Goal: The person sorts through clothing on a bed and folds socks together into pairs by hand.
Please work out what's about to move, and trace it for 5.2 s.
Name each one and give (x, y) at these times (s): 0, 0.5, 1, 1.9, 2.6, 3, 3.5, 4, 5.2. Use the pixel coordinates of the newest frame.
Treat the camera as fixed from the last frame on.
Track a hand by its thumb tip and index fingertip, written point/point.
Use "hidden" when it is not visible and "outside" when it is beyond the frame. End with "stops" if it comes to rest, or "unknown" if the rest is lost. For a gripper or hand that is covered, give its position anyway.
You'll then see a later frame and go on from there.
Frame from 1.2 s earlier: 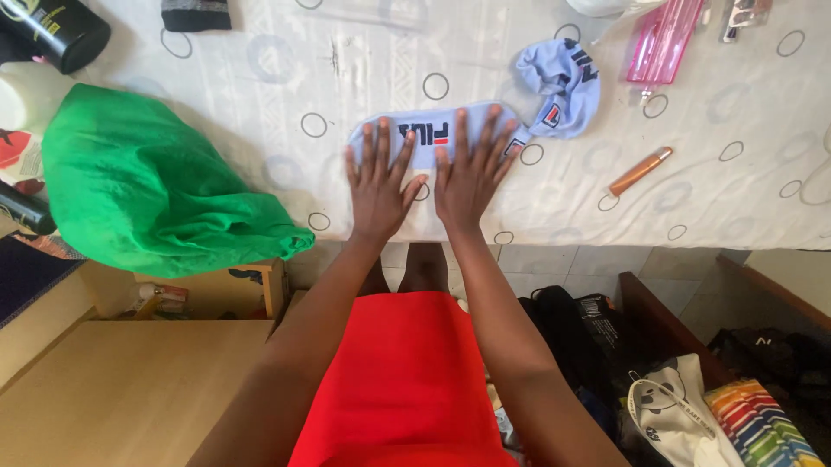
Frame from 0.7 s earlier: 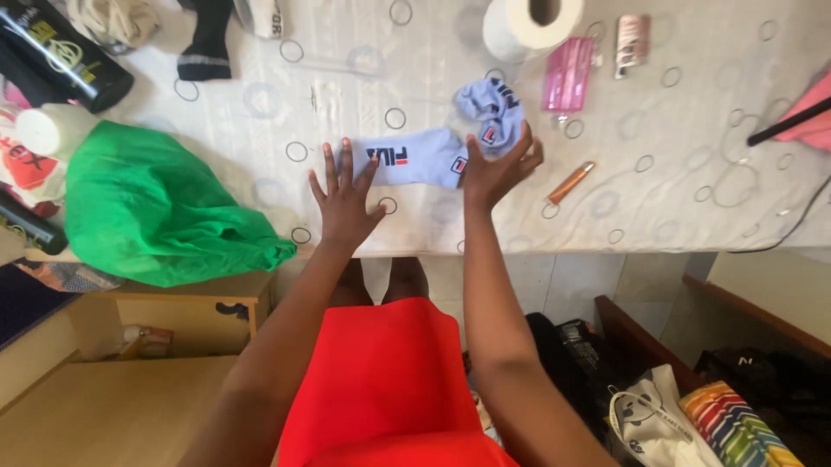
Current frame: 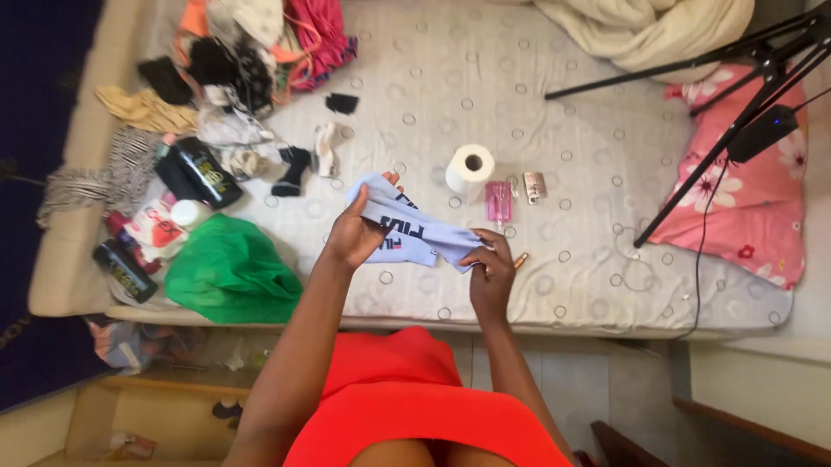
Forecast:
light blue FILA sock: (418, 228) (381, 191) (368, 191) (388, 203) (379, 215) (377, 233) (356, 209) (389, 237) (422, 243)
left hand: (363, 182)/(389, 173) (339, 162)/(385, 139) (323, 163)/(383, 143) (363, 180)/(362, 177) (362, 177)/(370, 178) (388, 198)/(390, 195) (312, 166)/(316, 157) (340, 235)/(346, 219) (410, 228)/(406, 220)
right hand: (475, 263)/(460, 257) (404, 210)/(410, 194) (374, 202)/(378, 185) (420, 186)/(420, 182) (390, 196)/(395, 190) (398, 183)/(396, 184) (397, 243)/(400, 231) (430, 222)/(424, 210) (436, 216)/(428, 210)

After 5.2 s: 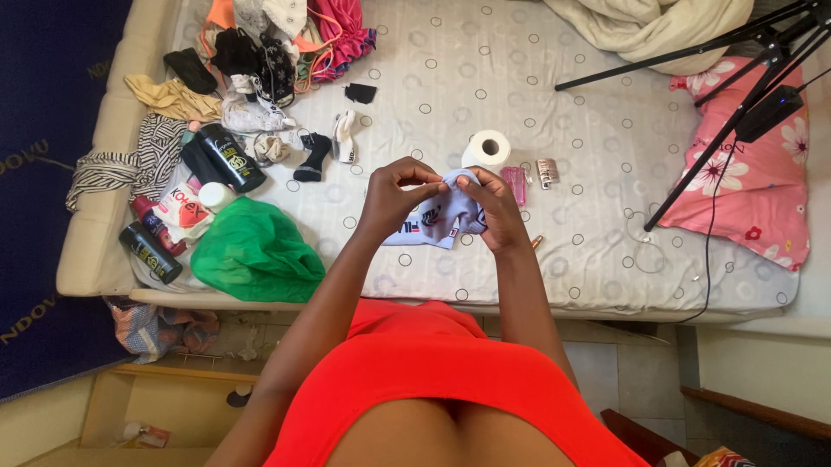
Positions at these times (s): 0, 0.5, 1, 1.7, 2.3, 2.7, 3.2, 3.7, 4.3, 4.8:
light blue FILA sock: (451, 208) (448, 204) (442, 208) (442, 252) (408, 233) (408, 230) (407, 233) (404, 237) (411, 234) (416, 235)
left hand: (443, 190)/(439, 184) (434, 173)/(436, 174) (424, 165)/(422, 172) (399, 253)/(402, 249) (376, 228)/(374, 230) (378, 222)/(374, 224) (404, 246)/(402, 231) (383, 237)/(369, 223) (378, 237)/(382, 235) (381, 240)/(388, 236)
right hand: (465, 180)/(456, 177) (465, 176)/(459, 181) (458, 208)/(462, 199) (487, 240)/(494, 235) (436, 227)/(444, 229) (439, 225)/(442, 224) (411, 229)/(416, 216) (419, 236)/(434, 220) (381, 250)/(389, 236) (383, 245)/(391, 238)

